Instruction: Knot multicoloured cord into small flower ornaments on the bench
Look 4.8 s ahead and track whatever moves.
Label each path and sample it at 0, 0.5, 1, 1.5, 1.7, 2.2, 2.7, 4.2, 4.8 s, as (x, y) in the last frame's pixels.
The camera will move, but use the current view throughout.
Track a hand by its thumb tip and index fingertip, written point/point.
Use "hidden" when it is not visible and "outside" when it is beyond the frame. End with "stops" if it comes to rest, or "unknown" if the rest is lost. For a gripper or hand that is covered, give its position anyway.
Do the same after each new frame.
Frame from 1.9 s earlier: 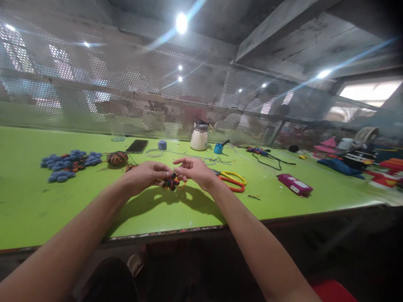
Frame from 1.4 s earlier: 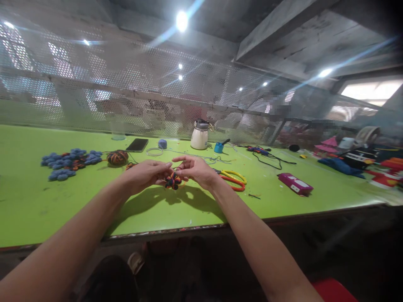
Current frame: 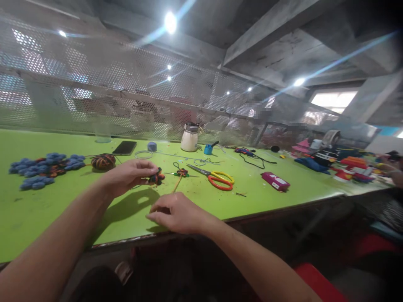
multicoloured cord flower ornament: (156, 177) (168, 196) (165, 190) (164, 190) (165, 190) (168, 192) (167, 195) (148, 158) (155, 170)
length of orange multicoloured cord: (176, 186) (178, 184) (176, 185) (180, 198) (176, 193) (178, 209) (178, 210) (179, 201) (179, 201)
left hand: (160, 173)/(159, 173) (174, 192)/(173, 195) (168, 184)/(169, 185) (168, 184)/(170, 185) (168, 184)/(170, 185) (169, 187)/(172, 187) (171, 190)/(172, 191) (145, 154)/(143, 152) (156, 164)/(155, 164)
right hand: (147, 218)/(147, 219) (146, 235)/(147, 235) (168, 211)/(164, 217) (182, 182)/(178, 186) (180, 179)/(176, 181) (173, 189)/(171, 189) (173, 192)/(172, 195) (186, 174)/(185, 173) (185, 165)/(187, 163)

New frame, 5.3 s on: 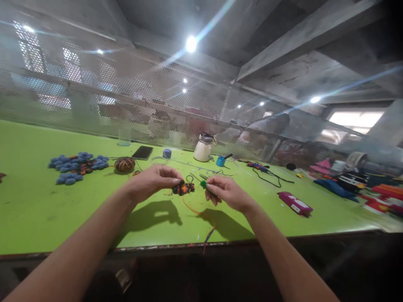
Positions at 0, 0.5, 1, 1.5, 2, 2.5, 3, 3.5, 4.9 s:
multicoloured cord flower ornament: (181, 189) (181, 194) (181, 196) (180, 199) (182, 202) (182, 203) (181, 209) (176, 210) (184, 204)
green-handled hook tool: (205, 185) (202, 196) (203, 198) (206, 196) (204, 204) (203, 206) (202, 212) (205, 207) (203, 210)
left hand: (182, 182)/(182, 181) (182, 187)/(185, 186) (184, 189)/(185, 189) (183, 191)/(185, 191) (182, 192)/(185, 194) (183, 193)/(186, 195) (185, 198)/(186, 201) (181, 202)/(183, 204) (182, 198)/(184, 192)
right hand: (207, 186)/(207, 191) (202, 198)/(204, 205) (203, 200)/(203, 207) (204, 200)/(203, 206) (202, 208)/(199, 209) (200, 209)/(198, 212) (201, 214)/(200, 223) (207, 209)/(199, 204) (204, 210)/(202, 216)

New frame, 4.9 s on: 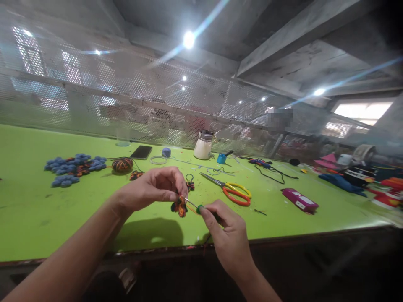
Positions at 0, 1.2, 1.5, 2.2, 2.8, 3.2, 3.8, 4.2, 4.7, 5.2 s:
multicoloured cord flower ornament: (180, 206) (182, 206) (184, 206) (193, 194) (190, 196) (188, 198) (188, 196) (187, 199) (183, 192) (180, 184)
green-handled hook tool: (202, 211) (223, 216) (219, 207) (215, 208) (207, 200) (209, 192) (207, 190) (208, 191) (198, 189) (195, 195)
left hand: (179, 198)/(180, 192) (183, 198)/(185, 193) (187, 198)/(187, 195) (195, 196)/(199, 195) (193, 192)/(195, 199) (190, 194)/(191, 199) (187, 191)/(185, 191) (191, 195)/(191, 192) (187, 187)/(185, 186) (183, 178)/(180, 178)
right hand: (203, 210)/(201, 217) (200, 213)/(197, 215) (189, 204)/(190, 208) (198, 195)/(192, 191) (194, 195)/(192, 189) (192, 194)/(192, 197) (193, 193)/(196, 196) (191, 193)/(193, 196) (185, 191)/(187, 188) (195, 198)/(198, 214)

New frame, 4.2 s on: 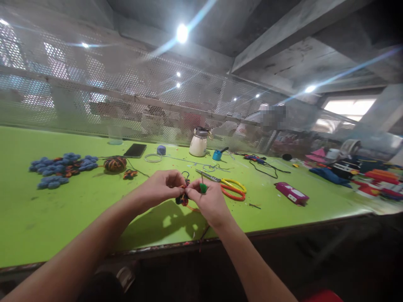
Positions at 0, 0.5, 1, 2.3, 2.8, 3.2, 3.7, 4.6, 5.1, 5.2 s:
multicoloured cord flower ornament: (183, 196) (178, 190) (175, 182) (186, 180) (187, 182) (188, 185) (188, 186) (189, 187) (183, 189) (181, 190)
green-handled hook tool: (203, 188) (193, 186) (190, 192) (193, 197) (195, 198) (198, 199) (198, 198) (193, 200) (188, 202) (184, 204)
left hand: (186, 192)/(186, 189) (182, 184)/(180, 184) (178, 176)/(175, 175) (181, 178)/(184, 177) (182, 180)/(185, 178) (183, 182)/(184, 180) (183, 185)/(187, 184) (186, 185)/(188, 181) (186, 180)/(187, 180) (185, 178)/(186, 180)
right hand: (186, 190)/(189, 193) (180, 188)/(182, 185) (190, 195)/(193, 211) (193, 202)/(185, 190) (194, 205)/(186, 190) (197, 207)/(189, 192) (196, 204)/(189, 194) (192, 200)/(184, 204) (187, 191)/(182, 198) (182, 188)/(177, 196)

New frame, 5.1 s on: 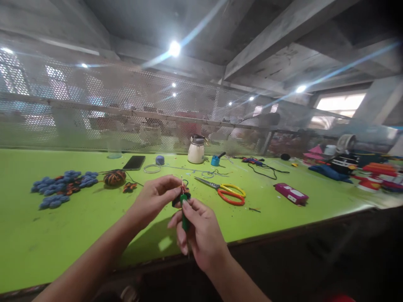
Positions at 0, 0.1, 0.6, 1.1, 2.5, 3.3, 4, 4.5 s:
multicoloured cord flower ornament: (180, 199) (178, 200) (153, 183) (179, 206) (183, 196) (175, 189) (178, 193) (179, 195)
green-handled hook tool: (185, 211) (181, 214) (148, 198) (170, 216) (175, 205) (182, 189) (194, 197) (195, 199)
length of orange multicoloured cord: (182, 211) (182, 211) (182, 211) (202, 220) (188, 199) (177, 176) (182, 186) (185, 191)
left hand: (183, 190)/(184, 189) (181, 187)/(183, 189) (164, 171)/(164, 175) (194, 203)/(191, 207) (188, 184)/(188, 188) (183, 181)/(185, 180) (182, 189)/(185, 189) (180, 190)/(186, 191)
right hand: (183, 200)/(180, 208) (179, 198)/(175, 206) (211, 214)/(211, 221) (203, 214)/(204, 216) (185, 188)/(189, 193) (176, 192)/(180, 194) (194, 200)/(188, 193) (203, 206)/(191, 192)

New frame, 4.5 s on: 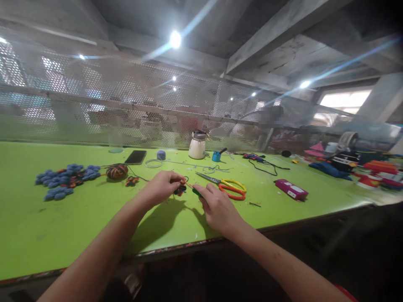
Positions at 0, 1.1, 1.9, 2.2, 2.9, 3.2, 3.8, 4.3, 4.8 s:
multicoloured cord flower ornament: (181, 189) (182, 190) (185, 190) (184, 189) (183, 192) (183, 192) (183, 195) (182, 198) (187, 201)
green-handled hook tool: (197, 193) (200, 199) (202, 199) (200, 204) (201, 203) (202, 203) (208, 205) (213, 209) (214, 205)
length of orange multicoloured cord: (188, 185) (188, 187) (189, 185) (188, 187) (190, 191) (191, 191) (195, 194) (196, 198) (200, 195)
left hand: (182, 185)/(188, 185) (184, 186)/(188, 190) (186, 185)/(190, 188) (184, 185)/(188, 187) (188, 188)/(189, 188) (188, 188)/(190, 188) (191, 190)/(191, 191) (190, 193)/(190, 195) (195, 195)/(197, 196)
right hand: (204, 200)/(193, 186) (207, 207)/(194, 197) (201, 205)/(196, 195) (201, 209)/(193, 196) (201, 210)/(193, 199) (201, 210)/(195, 197) (211, 211)/(199, 198) (217, 216)/(200, 204) (218, 213)/(208, 200)

